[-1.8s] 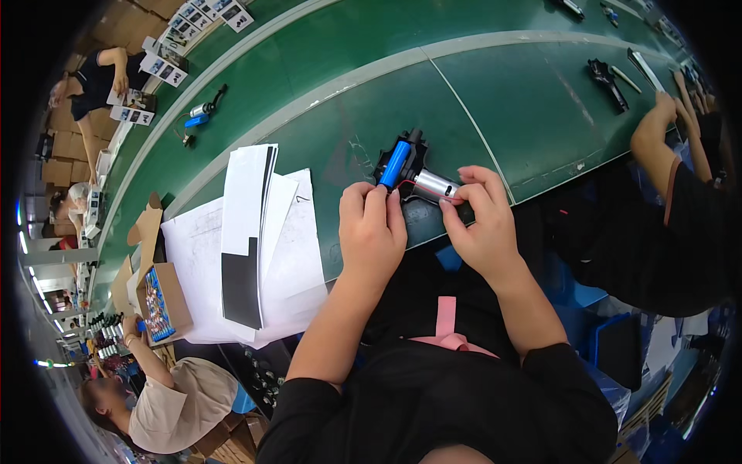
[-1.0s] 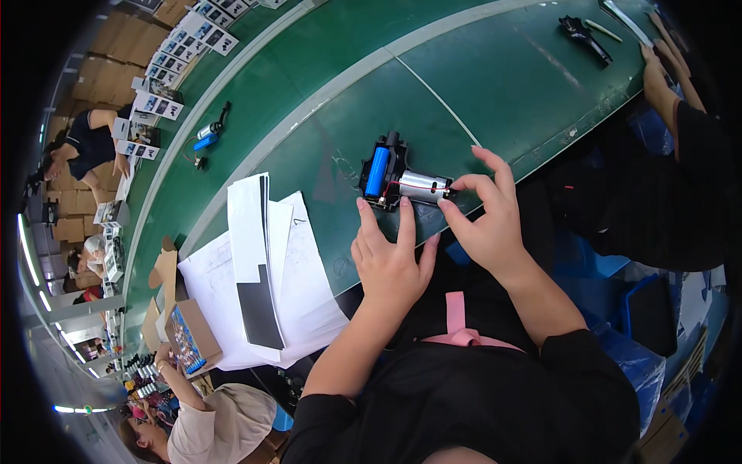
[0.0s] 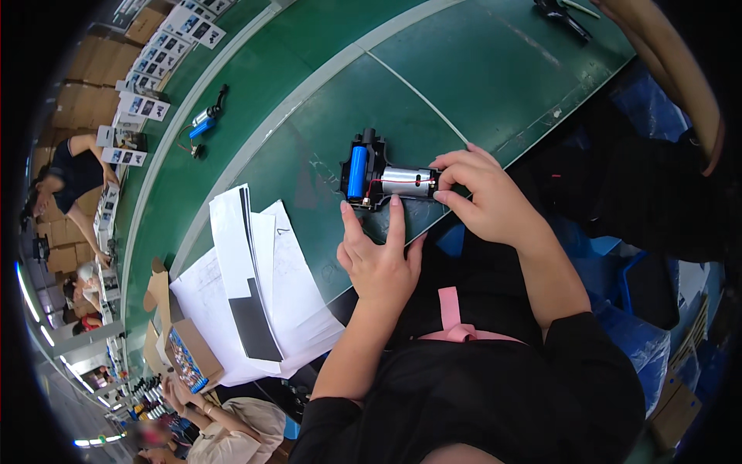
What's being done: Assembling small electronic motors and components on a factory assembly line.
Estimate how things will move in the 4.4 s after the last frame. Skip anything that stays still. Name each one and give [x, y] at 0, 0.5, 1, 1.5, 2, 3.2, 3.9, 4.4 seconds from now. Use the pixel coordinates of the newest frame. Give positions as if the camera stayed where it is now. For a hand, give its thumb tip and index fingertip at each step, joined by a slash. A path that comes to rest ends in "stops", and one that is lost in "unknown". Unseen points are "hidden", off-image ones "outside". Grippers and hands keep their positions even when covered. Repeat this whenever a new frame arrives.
left hand: [416, 235]/[395, 198] [416, 236]/[401, 198] [415, 239]/[405, 202] [414, 237]/[401, 198] [415, 235]/[400, 199] [416, 230]/[398, 192] [417, 230]/[381, 188] [417, 229]/[387, 188]
right hand: [444, 197]/[450, 192] [448, 193]/[447, 186] [451, 196]/[454, 189] [451, 189]/[452, 184] [446, 187]/[452, 183] [446, 186]/[448, 180] [415, 199]/[423, 191] [420, 196]/[426, 188]

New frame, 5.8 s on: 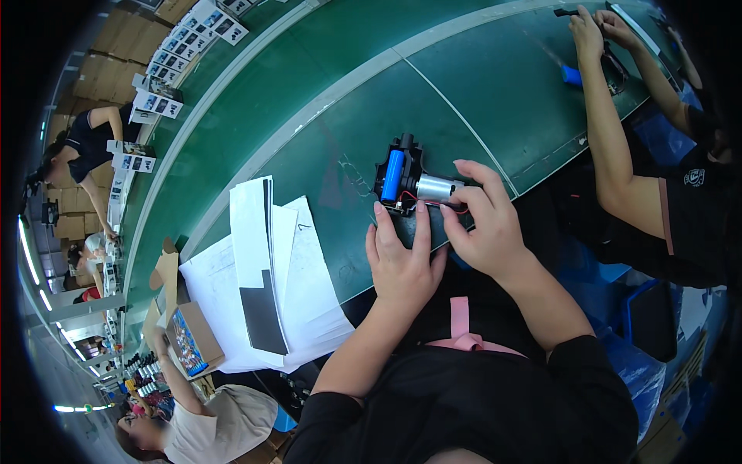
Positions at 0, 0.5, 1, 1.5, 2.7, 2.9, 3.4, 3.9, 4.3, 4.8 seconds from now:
black housing with motor and blue battery fitted: [414, 182] [418, 183] [414, 183] [416, 182] [409, 181] [409, 182] [413, 177] [419, 167] [433, 159] [443, 127]
left hand: [441, 244]/[424, 204] [443, 242]/[426, 202] [445, 240]/[423, 202] [445, 239]/[424, 202] [443, 243]/[451, 209] [443, 244]/[450, 208] [446, 241]/[448, 203] [391, 243]/[376, 204] [388, 242]/[378, 210] [399, 247]/[373, 213]
right hand: [451, 208]/[461, 199] [475, 204]/[487, 196] [472, 200]/[478, 198] [471, 204]/[481, 199] [473, 205]/[477, 199] [471, 203]/[478, 198] [478, 194]/[480, 189] [434, 218]/[415, 182] [432, 224]/[404, 202] [431, 168]/[432, 133]

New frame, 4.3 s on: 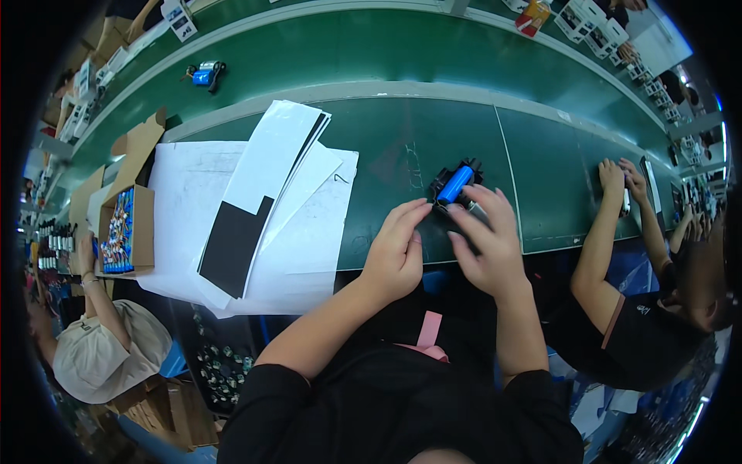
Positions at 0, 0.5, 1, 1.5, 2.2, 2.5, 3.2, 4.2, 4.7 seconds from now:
black housing with motor and blue battery fitted: [460, 189] [465, 165] [454, 46] [584, 81] stops
silver motor wired to circuit board and blue battery: [206, 73] [206, 73] [206, 73] [206, 73] [206, 73] [206, 73] [316, 61] [442, 91] [400, 97]
small black foam pad: hidden hidden hidden hidden [274, 210] [265, 206] [381, 100] [444, 65] [516, 123]
left hand: [411, 232]/[424, 201] [421, 240]/[423, 201] [439, 257]/[446, 232] [285, 245]/[242, 205] [273, 241]/[251, 210] [270, 243]/[249, 211] [294, 68]/[323, 34] [415, 96]/[433, 92] [381, 86]/[396, 95]
right hand: [458, 236]/[456, 207] [467, 194]/[482, 170] [444, 62]/[467, 63] [315, 158]/[305, 147] [284, 202]/[276, 198] [275, 198]/[270, 198] [387, 109]/[381, 90] [425, 119]/[443, 90] [524, 159]/[521, 142]

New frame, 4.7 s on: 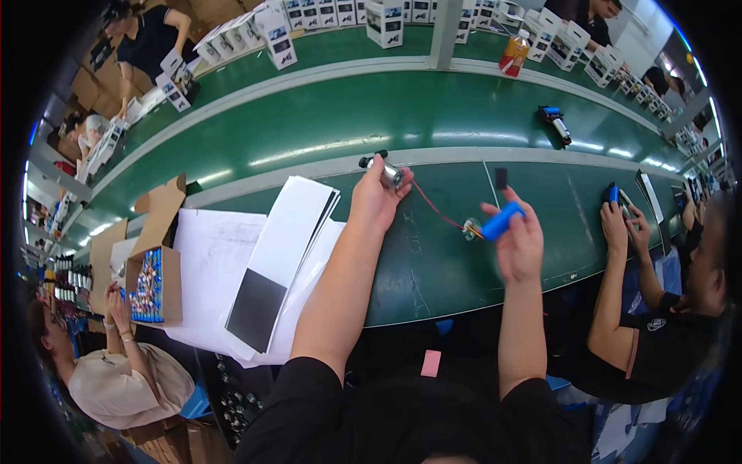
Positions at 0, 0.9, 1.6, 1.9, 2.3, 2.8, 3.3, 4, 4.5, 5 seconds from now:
silver motor wired to circuit board and blue battery: [391, 175] [389, 164] [404, 169] [410, 173] [410, 172] [399, 167] [391, 173] hidden hidden [395, 171]
small black foam pad: [501, 179] [516, 210] [427, 169] [425, 176] [421, 176] [401, 168] hidden hidden hidden hidden
left hand: [378, 157]/[392, 163] [380, 146]/[400, 154] [395, 157]/[414, 160] [395, 160]/[418, 160] [397, 161]/[418, 163] [379, 162]/[405, 162] [378, 153]/[391, 150] [376, 109]/[381, 119] [392, 119]/[400, 136] [409, 144]/[394, 149]
right hand: [510, 212]/[508, 195] [510, 221]/[516, 204] [430, 169]/[432, 154] [426, 174]/[429, 156] [422, 177]/[425, 159] [404, 195]/[411, 160] [641, 352]/[641, 352] outside outside outside

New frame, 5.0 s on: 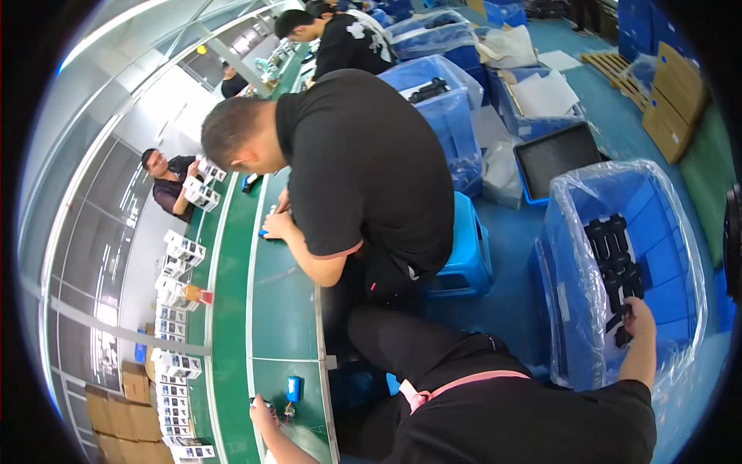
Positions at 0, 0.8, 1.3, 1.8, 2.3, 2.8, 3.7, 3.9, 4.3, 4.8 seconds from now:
silver motor wired to circuit board and blue battery: [268, 409] [257, 428] [283, 401] [267, 406] [260, 414] [259, 410] [269, 417] [266, 417] [268, 423] [261, 433]
black plastic housing shell: [621, 325] [304, 407] [262, 435] [259, 415] [257, 417] [258, 414] [256, 413] [253, 413] [253, 415] [249, 441]
left hand: [256, 394]/[261, 400] [336, 408]/[279, 411] [259, 433]/[260, 428] [261, 405]/[257, 405] [256, 417]/[259, 407] [258, 416]/[264, 403] [258, 419]/[262, 402] [255, 416]/[261, 402] [259, 420]/[262, 409] [249, 442]/[253, 428]
right hand: [625, 299]/[629, 304] [295, 405]/[306, 401] [282, 405]/[274, 390] [253, 400]/[248, 395] [243, 402]/[243, 397] [244, 402]/[247, 396] [254, 413]/[254, 403] [249, 410]/[243, 397] [246, 401]/[243, 393] [275, 431]/[273, 423]

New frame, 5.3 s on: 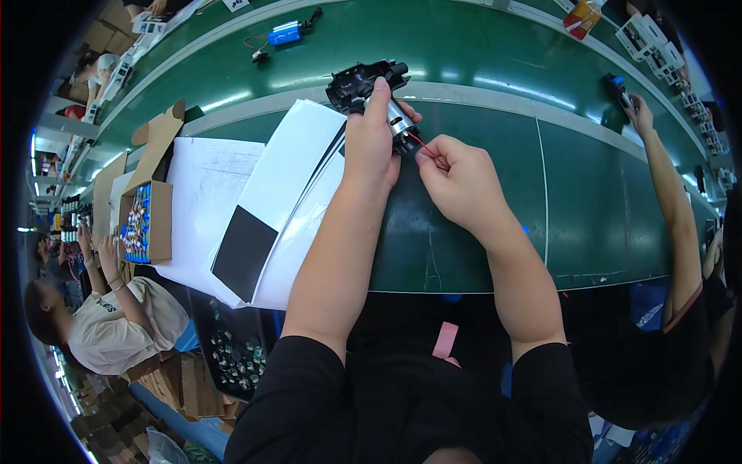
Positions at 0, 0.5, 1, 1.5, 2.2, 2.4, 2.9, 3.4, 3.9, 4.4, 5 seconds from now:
silver motor wired to circuit board and blue battery: [397, 121] [399, 117] [446, 173] [430, 179] [433, 187] [430, 186] [436, 182] [436, 184] [435, 189] [467, 185] [474, 181]
black plastic housing shell: [369, 92] [371, 83] [445, 131] [437, 147] [431, 151] [431, 151] [431, 151] [431, 151] [427, 151] [444, 151] [457, 152]
left hand: [378, 80]/[395, 90] [373, 78]/[397, 94] [469, 150]/[428, 174] [425, 147]/[397, 174] [419, 246]/[430, 238] [414, 225]/[431, 215] [405, 141]/[395, 132] [400, 147]/[399, 126] [414, 150]/[406, 123] [441, 169]/[428, 134] [441, 161]/[432, 129]
right hand: [422, 158]/[426, 160] [465, 167]/[471, 173] [491, 248]/[519, 212] [500, 245]/[491, 240] [458, 299]/[439, 275] [468, 296]/[448, 252] [443, 136]/[436, 116] [442, 142]/[428, 125] [426, 150]/[420, 128] [447, 150]/[439, 134] [450, 146]/[446, 128]

